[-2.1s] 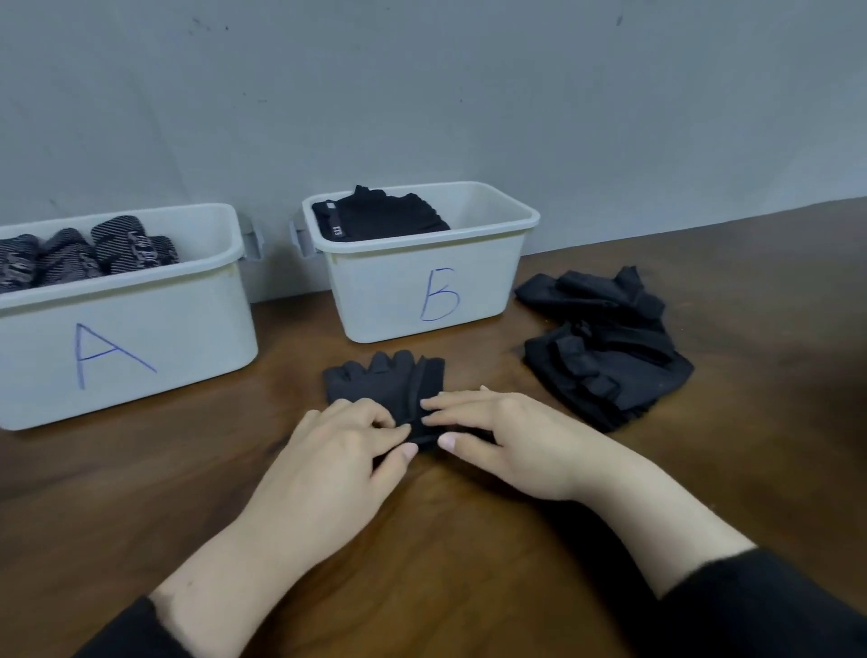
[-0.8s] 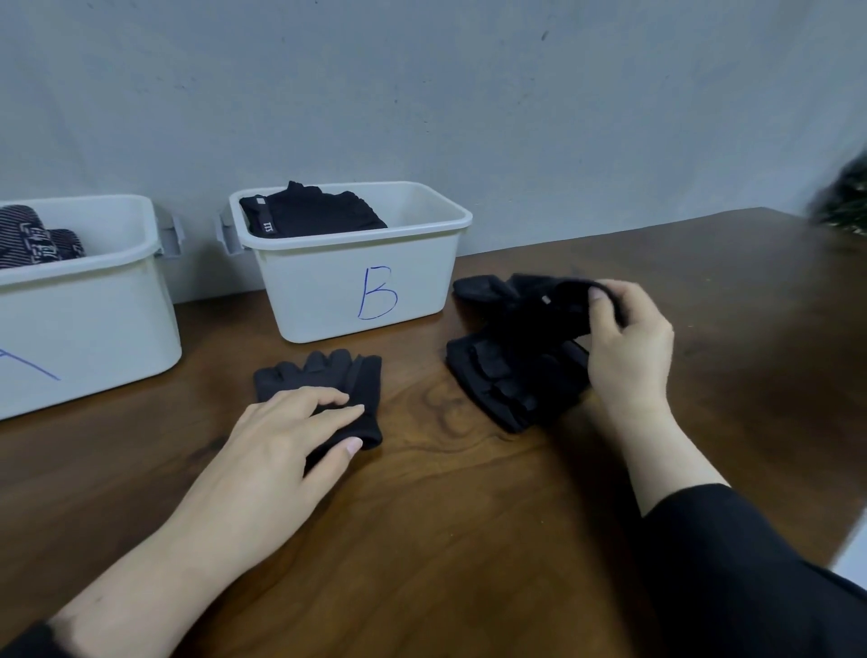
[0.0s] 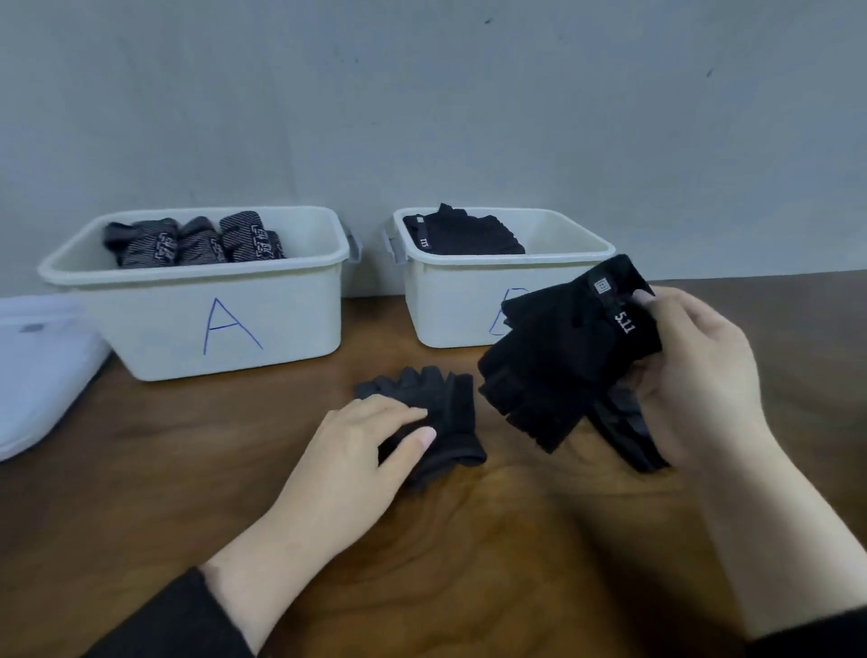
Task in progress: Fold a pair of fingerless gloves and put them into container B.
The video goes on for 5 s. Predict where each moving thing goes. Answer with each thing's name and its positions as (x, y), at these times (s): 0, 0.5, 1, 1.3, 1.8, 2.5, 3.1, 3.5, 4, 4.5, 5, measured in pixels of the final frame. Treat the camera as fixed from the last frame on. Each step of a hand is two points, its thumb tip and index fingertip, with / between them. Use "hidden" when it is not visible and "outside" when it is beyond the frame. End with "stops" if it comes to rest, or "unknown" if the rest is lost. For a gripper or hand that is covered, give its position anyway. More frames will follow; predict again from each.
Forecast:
black fingerless glove: (431, 411) (373, 457) (373, 457) (373, 457) (373, 457) (373, 457) (361, 478) (411, 465) (407, 491) (363, 498) (361, 361)
black fingerless glove: (562, 350) (368, 390) (330, 394) (330, 420) (302, 424) (354, 295) (383, 404) (401, 402) (400, 420) (384, 457) (382, 423)
left hand: (430, 430)/(434, 410) (338, 375)/(343, 375) (303, 350)/(309, 351) (306, 355)/(311, 357) (298, 355)/(306, 373) (248, 351)/(281, 350) (389, 453)/(393, 428) (407, 455)/(409, 422) (377, 400)/(373, 421) (377, 413)/(379, 417) (352, 390)/(359, 384)
right hand: (637, 297)/(616, 306) (433, 338)/(410, 345) (386, 373)/(385, 363) (388, 381)/(359, 328) (377, 364)/(318, 371) (391, 257)/(396, 258) (421, 451)/(406, 431) (442, 390)/(458, 364) (444, 425)/(439, 356) (438, 426)/(403, 353) (429, 409)/(440, 353)

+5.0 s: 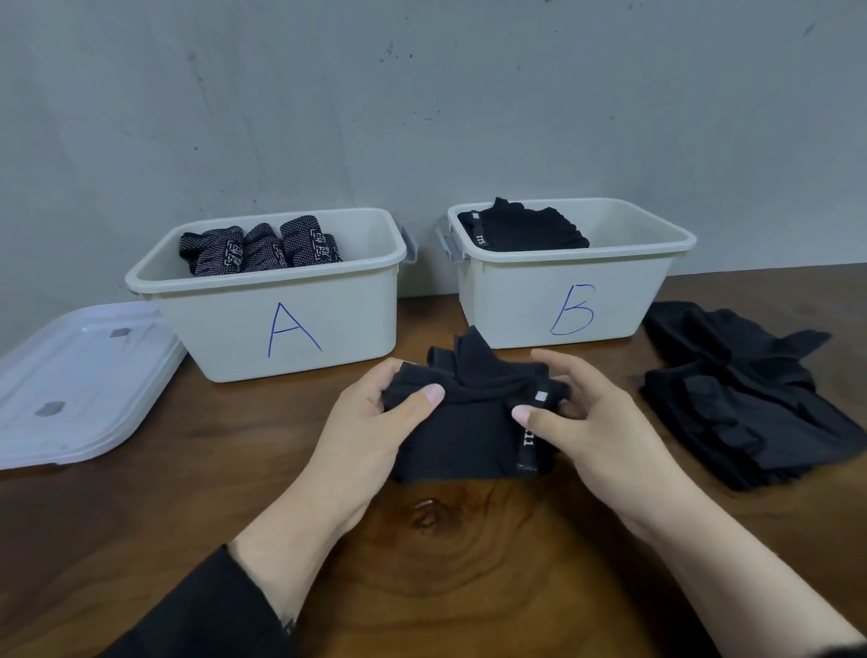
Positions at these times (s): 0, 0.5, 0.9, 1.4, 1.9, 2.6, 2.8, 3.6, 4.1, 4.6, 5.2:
black fingerless glove: (467, 361) (485, 364) (502, 348) (527, 374) (511, 215) hidden hidden hidden hidden hidden hidden
black fingerless glove: (471, 423) (479, 418) (493, 406) (550, 333) (528, 171) (494, 231) (484, 230) (514, 225) stops
black fingerless glove: (761, 417) (761, 417) (761, 417) (761, 417) (761, 417) (761, 417) (761, 417) (761, 417) (737, 405) (742, 395) (635, 387)
left hand: (439, 387)/(445, 382) (444, 363)/(458, 365) (451, 366)/(437, 333) (445, 338)/(443, 314) (434, 326)/(438, 309) (441, 325)/(444, 310) (445, 325)/(447, 309) (468, 357)/(481, 346) (606, 421)/(613, 400) (646, 437)/(650, 412) (610, 384)/(591, 345)
right hand: (517, 410)/(527, 351) (520, 399)/(518, 358) (538, 381)/(534, 347) (611, 301)/(600, 263) (567, 136)/(563, 131) (487, 226)/(490, 210) (479, 239)/(482, 225) (484, 315)/(475, 318) (761, 370)/(762, 343) (806, 344)/(796, 347) (698, 338)/(691, 345)

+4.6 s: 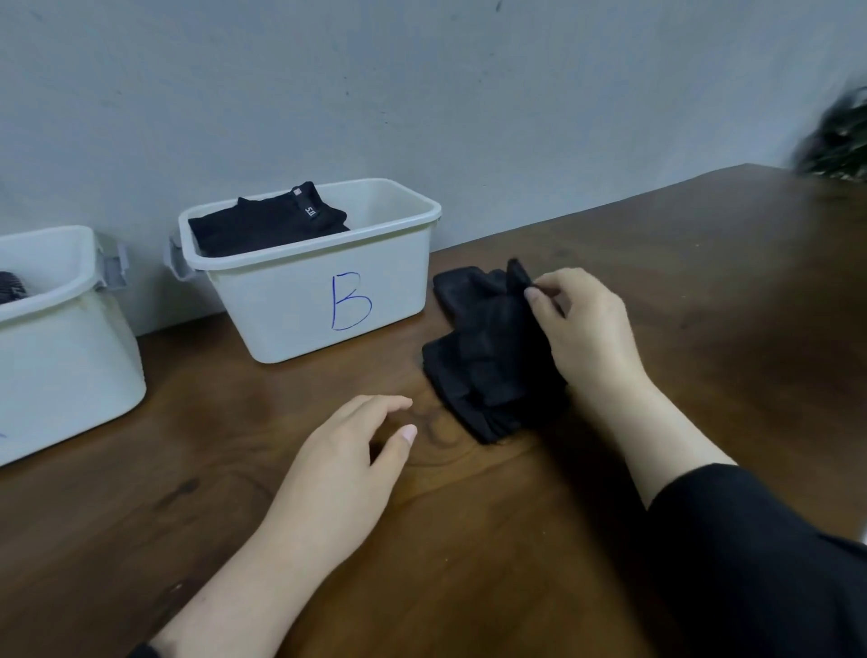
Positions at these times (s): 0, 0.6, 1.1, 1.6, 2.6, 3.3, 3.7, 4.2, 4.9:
black fingerless glove: (504, 346) (395, 371) (275, 428) (258, 432) (268, 420) (272, 418) (289, 421) (282, 449) (258, 505)
black fingerless glove: hidden (492, 378) (492, 378) (492, 378) (479, 399) (439, 412) (443, 416) (433, 338) (243, 442)
left hand: (410, 420)/(417, 391) (359, 379)/(342, 340) (218, 387)/(184, 338) (280, 474)/(286, 424) (324, 447)/(316, 397) (331, 448)/(355, 403) (306, 443)/(317, 392) (263, 510)/(278, 467) (157, 470)/(182, 442)
right hand: (533, 290)/(529, 293) (427, 310)/(427, 318) (313, 372)/(338, 361) (302, 453)/(298, 464) (449, 360)/(431, 338) (423, 373)/(411, 342) (430, 364)/(419, 356) (463, 278)/(456, 280) (281, 435)/(263, 430)

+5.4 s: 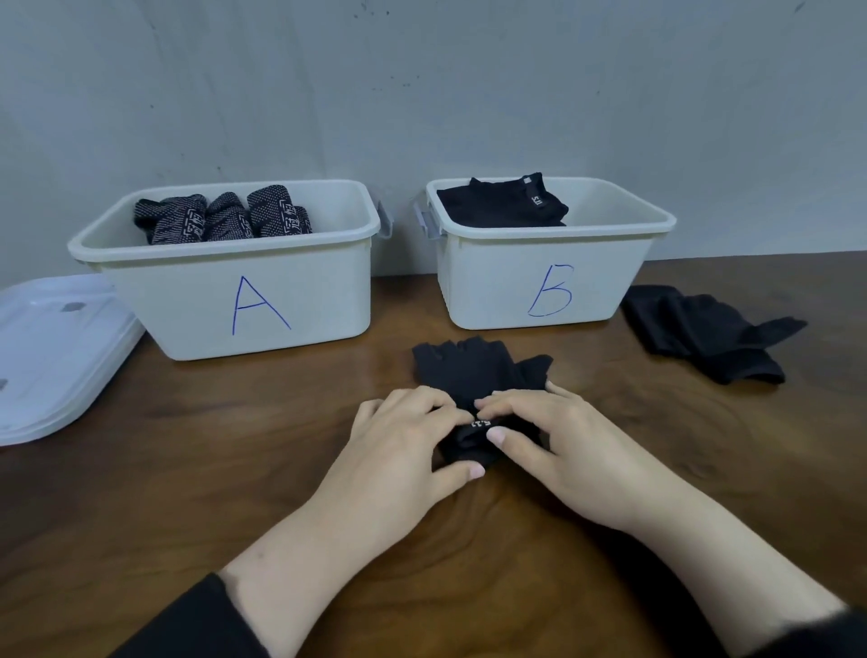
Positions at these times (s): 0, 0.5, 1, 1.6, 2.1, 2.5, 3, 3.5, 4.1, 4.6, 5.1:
black fingerless glove: (474, 454) (493, 451) (505, 478) (531, 421) (510, 418) (564, 349) (527, 158) (492, 219) (473, 213) stops
black fingerless glove: (477, 380) (479, 381) (503, 400) (485, 372) (490, 354) (548, 278) (549, 103) (485, 199) (481, 190) stops
left hand: (486, 459)/(483, 406) (477, 452)/(488, 414) (459, 447)/(488, 429) (454, 389)/(429, 335) (440, 350)/(419, 303) (411, 309)/(419, 291) (411, 303)/(422, 293) (411, 305)/(421, 292) (415, 305)/(423, 292) (485, 352)/(496, 337) (590, 387)/(591, 364)
right hand: (493, 428)/(475, 413) (510, 405)/(492, 410) (508, 351)/(522, 343) (509, 334)/(514, 321) (520, 337)/(506, 323) (574, 243)/(560, 235) (563, 71)/(565, 63) (473, 172)/(470, 193) (442, 121)/(442, 136) (630, 335)/(620, 328) (711, 359)/(723, 332)

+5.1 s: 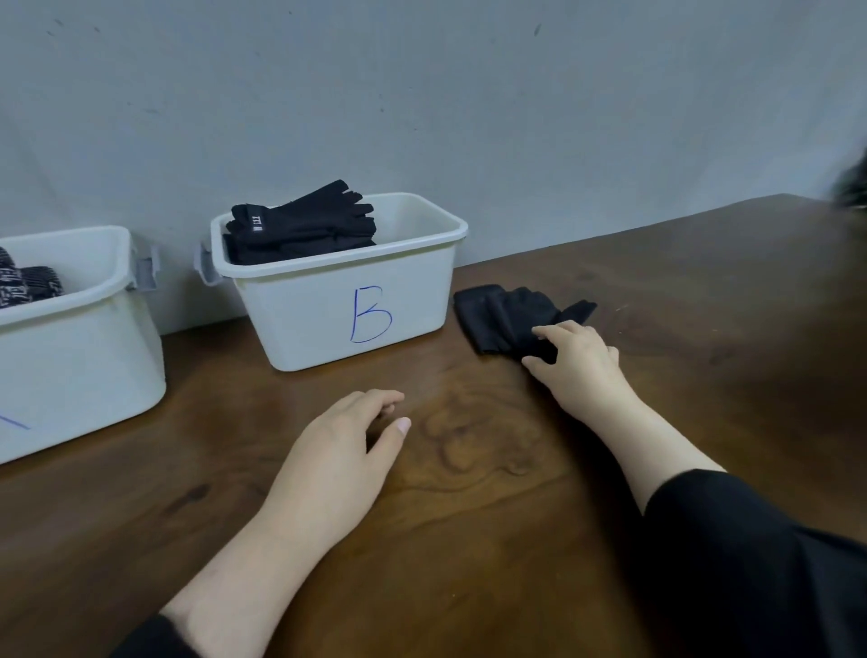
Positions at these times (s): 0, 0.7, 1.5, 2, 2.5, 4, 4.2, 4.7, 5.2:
black fingerless glove: (539, 319) (570, 275) (359, 406) (345, 422) (294, 456) (210, 554) (210, 554) (245, 597) (245, 595)
black fingerless glove: (480, 315) (480, 315) (488, 320) (472, 351) (457, 377) (244, 409) (255, 414) (301, 472) (296, 470)
left hand: (403, 414)/(406, 387) (392, 409)/(400, 387) (388, 456)/(398, 421) (382, 482)/(389, 424) (322, 523)/(338, 471) (116, 405)/(148, 392) (137, 355)/(143, 338) (243, 459)/(229, 410) (239, 456)/(221, 402)
right hand: (526, 353)/(534, 324) (626, 280)/(610, 275) (474, 352)/(483, 324) (460, 373)/(461, 349) (407, 402)/(429, 368) (265, 382)/(247, 322) (308, 424)/(313, 416) (315, 483)/(346, 473) (305, 473)/(301, 473)

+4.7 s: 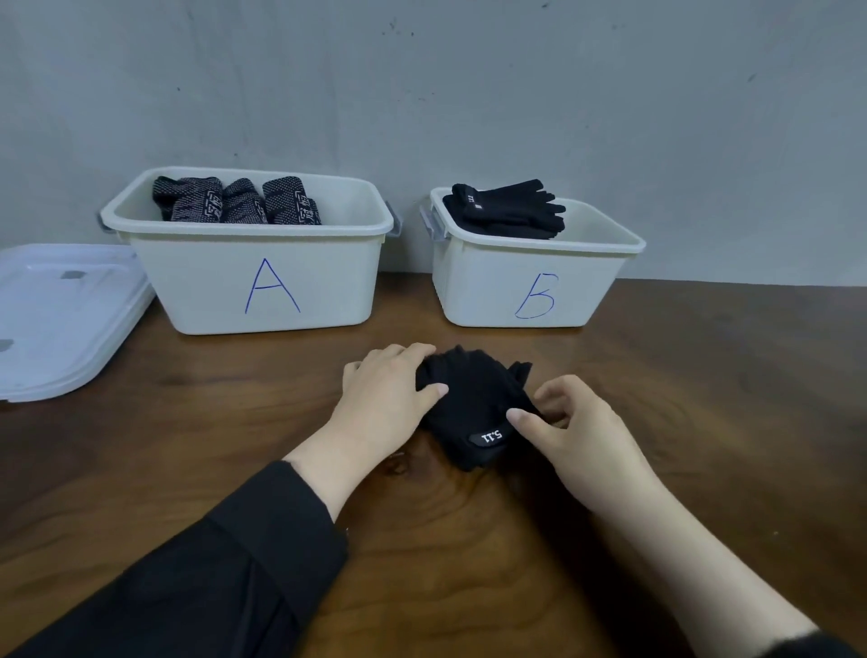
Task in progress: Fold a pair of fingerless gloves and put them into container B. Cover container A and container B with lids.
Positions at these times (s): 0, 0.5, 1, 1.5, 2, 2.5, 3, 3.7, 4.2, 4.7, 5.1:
black fingerless glove: (474, 459) (477, 457) (482, 457) (476, 445) (529, 354) (501, 300) (500, 261) (489, 209) hidden hidden hidden
black fingerless glove: (474, 400) (472, 397) (478, 401) (472, 393) (472, 395) (452, 343) (479, 326) (507, 172) (476, 214) (472, 216) (497, 200)
left hand: (444, 376)/(433, 338) (438, 373)/(426, 331) (443, 374)/(432, 340) (438, 357)/(411, 341) (464, 351)/(465, 348) (425, 309)/(430, 293) (428, 318)/(429, 305) (417, 295)/(421, 295) (414, 297)/(417, 294) (416, 297)/(419, 292) (425, 282)/(431, 290)
right hand: (512, 405)/(531, 406) (506, 396)/(513, 393) (508, 365)/(522, 348) (497, 380)/(492, 340) (495, 373)/(496, 314) (489, 368)/(485, 331) (524, 335)/(523, 307) (532, 148)/(545, 157) (476, 198)/(469, 198) (468, 204)/(465, 207) (503, 119)/(496, 117)

